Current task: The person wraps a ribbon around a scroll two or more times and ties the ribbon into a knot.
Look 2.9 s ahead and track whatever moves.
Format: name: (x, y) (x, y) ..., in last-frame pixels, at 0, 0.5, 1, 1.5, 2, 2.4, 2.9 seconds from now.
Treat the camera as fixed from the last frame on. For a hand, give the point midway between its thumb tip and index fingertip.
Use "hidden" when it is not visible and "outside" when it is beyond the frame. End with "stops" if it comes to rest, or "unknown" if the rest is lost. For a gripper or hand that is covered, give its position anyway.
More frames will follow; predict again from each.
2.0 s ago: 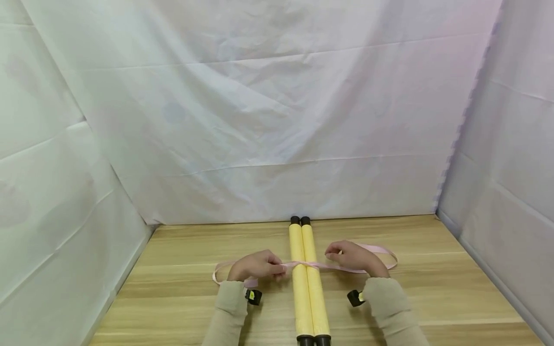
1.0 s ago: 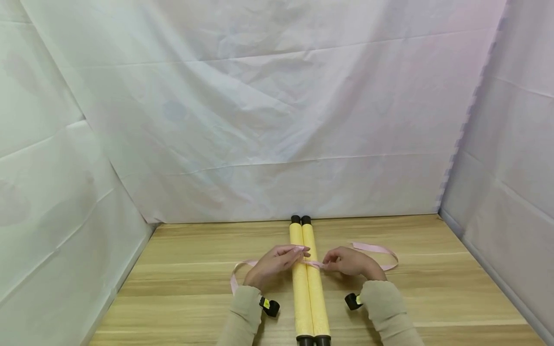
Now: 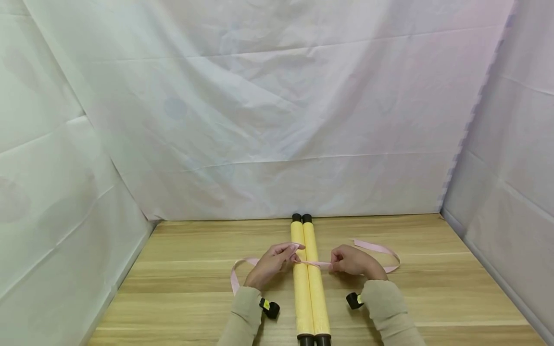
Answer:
right hand: (333, 271) (335, 272) (335, 272) (360, 272) (367, 262) (354, 241) (336, 219)

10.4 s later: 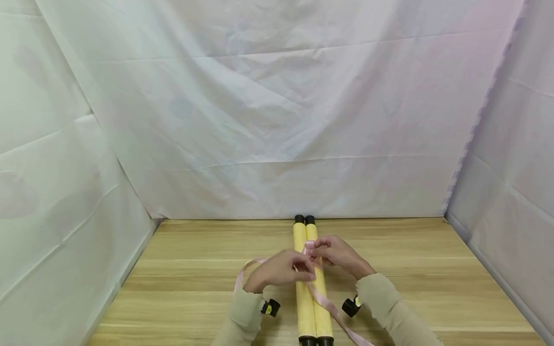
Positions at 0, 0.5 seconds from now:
left hand: (316, 281) (306, 245)

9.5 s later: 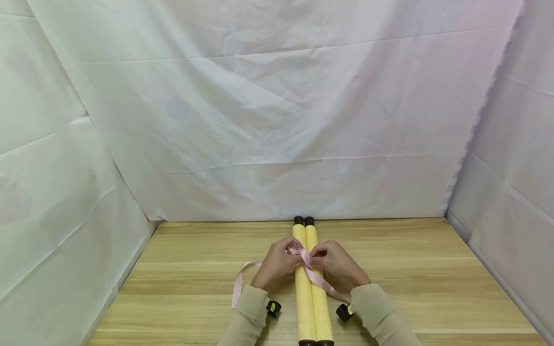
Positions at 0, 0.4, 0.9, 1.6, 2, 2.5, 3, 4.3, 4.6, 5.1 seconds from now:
left hand: (303, 256) (303, 251) (299, 249) (293, 248) (292, 248) (291, 247) (287, 249) (281, 261) (282, 261) (282, 256)
right hand: (308, 264) (312, 261) (312, 260) (315, 259) (318, 257) (323, 255) (330, 253) (345, 266) stops

